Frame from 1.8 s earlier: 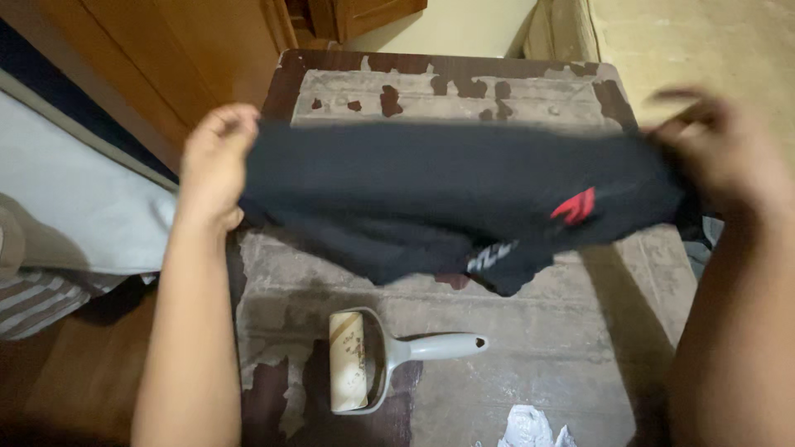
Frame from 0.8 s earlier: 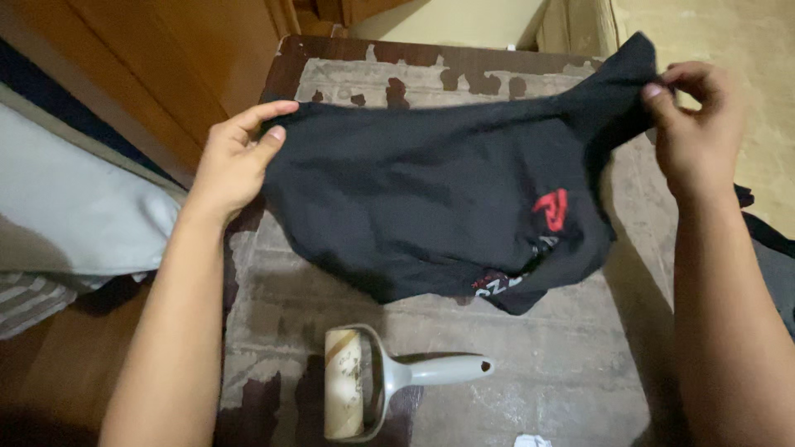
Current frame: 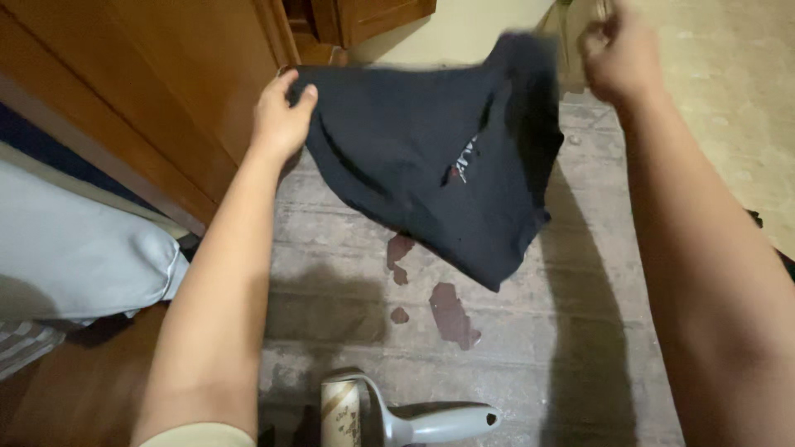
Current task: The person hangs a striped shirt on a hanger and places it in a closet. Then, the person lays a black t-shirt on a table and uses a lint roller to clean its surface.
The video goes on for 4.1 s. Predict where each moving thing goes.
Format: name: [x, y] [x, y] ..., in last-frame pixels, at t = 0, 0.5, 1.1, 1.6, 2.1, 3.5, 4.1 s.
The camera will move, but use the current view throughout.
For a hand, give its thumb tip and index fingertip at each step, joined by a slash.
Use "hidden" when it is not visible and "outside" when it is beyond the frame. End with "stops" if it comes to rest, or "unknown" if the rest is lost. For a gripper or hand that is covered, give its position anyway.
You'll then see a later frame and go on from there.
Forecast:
black t-shirt with logo: [441, 155] [440, 144] [466, 147] [455, 163] [473, 153] [472, 151] [468, 145]
left hand: [312, 90]/[296, 70] [359, 158]/[306, 148] [308, 115]/[307, 116] [350, 224]/[323, 200] [331, 206]/[338, 196] [357, 111]/[334, 83] [340, 136]/[321, 117]
right hand: [590, 38]/[595, 14] [508, 184]/[537, 193] [624, 119]/[634, 123] [599, 239]/[646, 211] [637, 170]/[634, 159] [607, 88]/[606, 75] [556, 164]/[584, 138]

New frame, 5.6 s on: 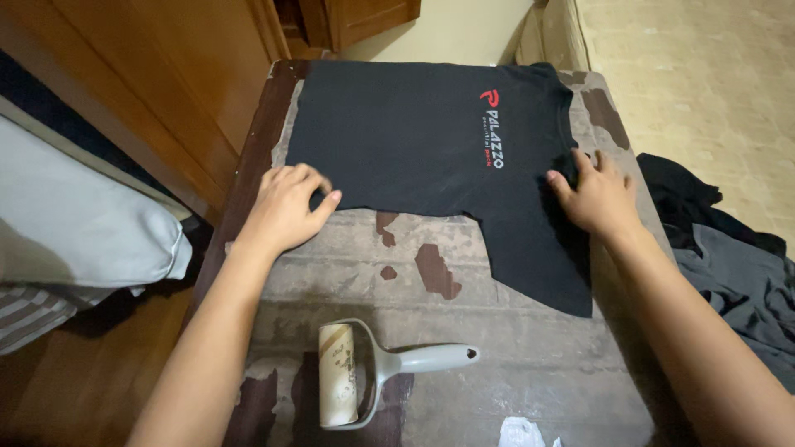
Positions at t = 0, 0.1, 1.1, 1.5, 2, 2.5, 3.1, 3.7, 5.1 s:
black t-shirt with logo: [447, 151] [451, 151] [445, 134] [444, 131] [446, 129] [443, 142] stops
lint roller with gray handle: [370, 369] [370, 369] [370, 369] [370, 369] [370, 369] [370, 369] [455, 264] [578, 240] [570, 201]
left hand: [332, 196]/[327, 186] [343, 181]/[331, 159] [319, 123]/[292, 113] [309, 111]/[303, 103] [353, 153]/[341, 131] [322, 178]/[304, 149] [408, 205]/[408, 169] [503, 233]/[494, 200] [504, 234]/[492, 201]
right hand: [551, 177]/[577, 149] [545, 169]/[560, 144] [539, 133]/[551, 114] [540, 133]/[548, 116] [525, 154]/[537, 121] [490, 254]/[489, 204] [515, 302]/[503, 278] [602, 274]/[599, 258] [580, 234]/[580, 210]

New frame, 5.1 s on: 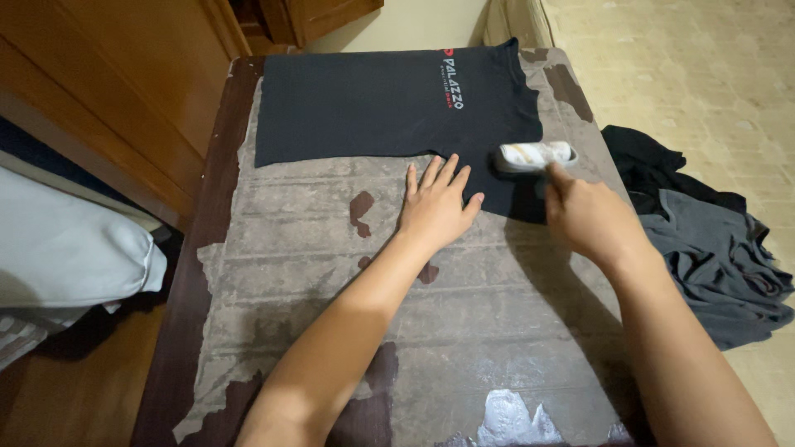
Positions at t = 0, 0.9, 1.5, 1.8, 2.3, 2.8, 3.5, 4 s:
lint roller with gray handle: [540, 161] [543, 171] [546, 182] [553, 208] [551, 197] [559, 210] [515, 201] [512, 197]
left hand: [478, 198]/[464, 168] [477, 198]/[463, 167] [476, 197]/[463, 166] [476, 195]/[463, 165] [476, 196]/[463, 165] [458, 189]/[458, 170] [443, 189]/[450, 151] [441, 189]/[450, 152]
right hand: [549, 188]/[549, 166] [551, 197]/[550, 176] [556, 209]/[553, 194] [572, 227]/[567, 222] [568, 220]/[564, 216] [578, 231]/[573, 227] [530, 232]/[523, 207] [526, 226]/[520, 203]

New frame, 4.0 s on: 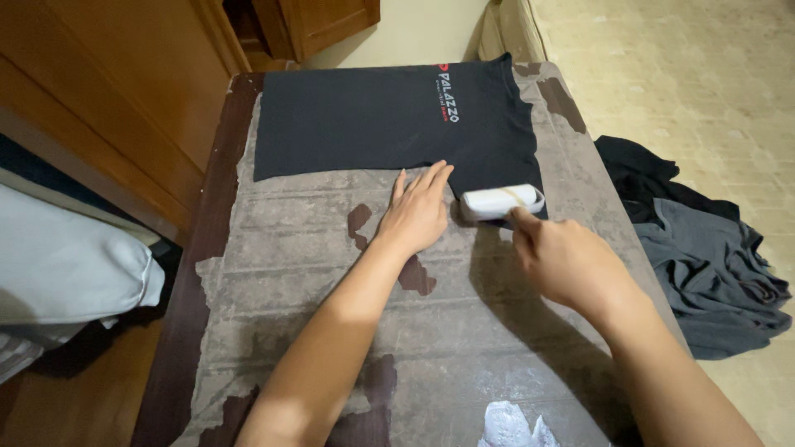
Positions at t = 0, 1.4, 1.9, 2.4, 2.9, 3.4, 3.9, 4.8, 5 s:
black t-shirt with logo: [404, 122] [404, 122] [404, 122] [404, 122] [404, 122] [404, 122] [407, 140] [407, 164] [408, 150]
lint roller with gray handle: [506, 207] [490, 176] [492, 180] [498, 194] [506, 214] [421, 298] [424, 318] stops
left hand: [436, 200]/[445, 164] [437, 201]/[437, 173] [438, 202]/[436, 173] [438, 202]/[436, 173] [435, 203]/[436, 174] [351, 186]/[353, 169] [271, 194]/[275, 194] [256, 240]/[265, 239] [313, 228]/[316, 215]
right hand: [520, 236]/[514, 214] [496, 206]/[496, 184] [497, 214]/[498, 187] [504, 227]/[505, 198] [518, 246]/[513, 216] [468, 305]/[451, 286] [528, 244]/[520, 216] [549, 290]/[551, 277] [483, 329]/[477, 283]

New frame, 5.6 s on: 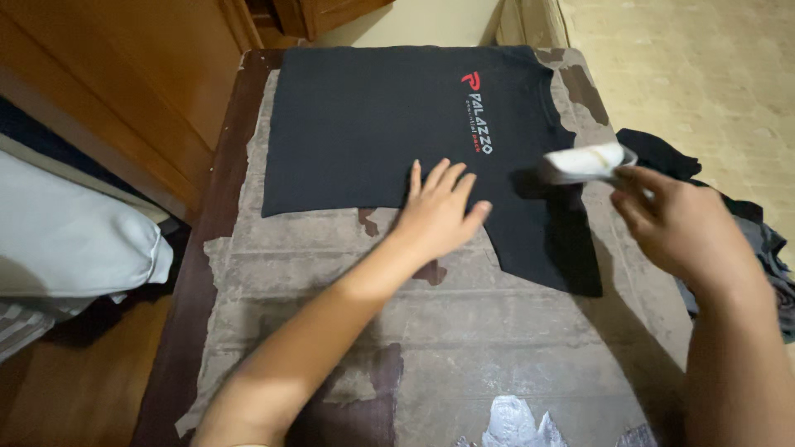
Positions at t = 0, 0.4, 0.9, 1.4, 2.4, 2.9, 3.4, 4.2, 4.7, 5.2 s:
lint roller with gray handle: [594, 168] [586, 185] [576, 160] [573, 144] [574, 147] [579, 168] [585, 184] [545, 163] [539, 145] [539, 141]
left hand: [484, 207]/[468, 176] [507, 232]/[481, 177] stops
right hand: [618, 202]/[628, 180] [608, 207]/[609, 198] [593, 176]/[594, 171] [580, 163]/[586, 159] [572, 165]/[581, 161] [592, 192]/[594, 190] [595, 201]/[601, 208] [547, 184]/[551, 176] [539, 173]/[547, 154] [538, 168]/[546, 156]

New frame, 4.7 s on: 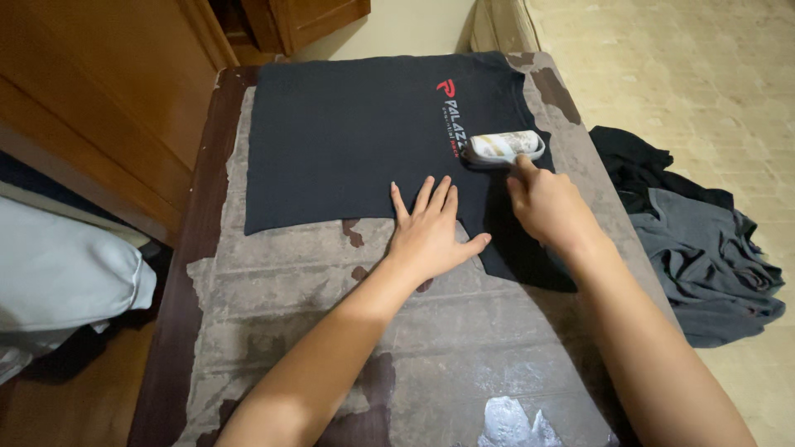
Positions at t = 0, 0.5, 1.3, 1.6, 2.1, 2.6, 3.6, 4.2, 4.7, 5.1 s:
lint roller with gray handle: [509, 151] [509, 147] [512, 161] [515, 166] [521, 181] [519, 194] [482, 182] [473, 157] [477, 165] [481, 182]
right hand: [511, 179]/[517, 159] [510, 173]/[517, 161] [512, 183]/[518, 175] [515, 193]/[524, 184] [525, 205]/[529, 195] [527, 218]/[534, 212] [488, 208]/[492, 190] [472, 190]/[482, 169] [481, 192]/[490, 185] [486, 210]/[496, 203]

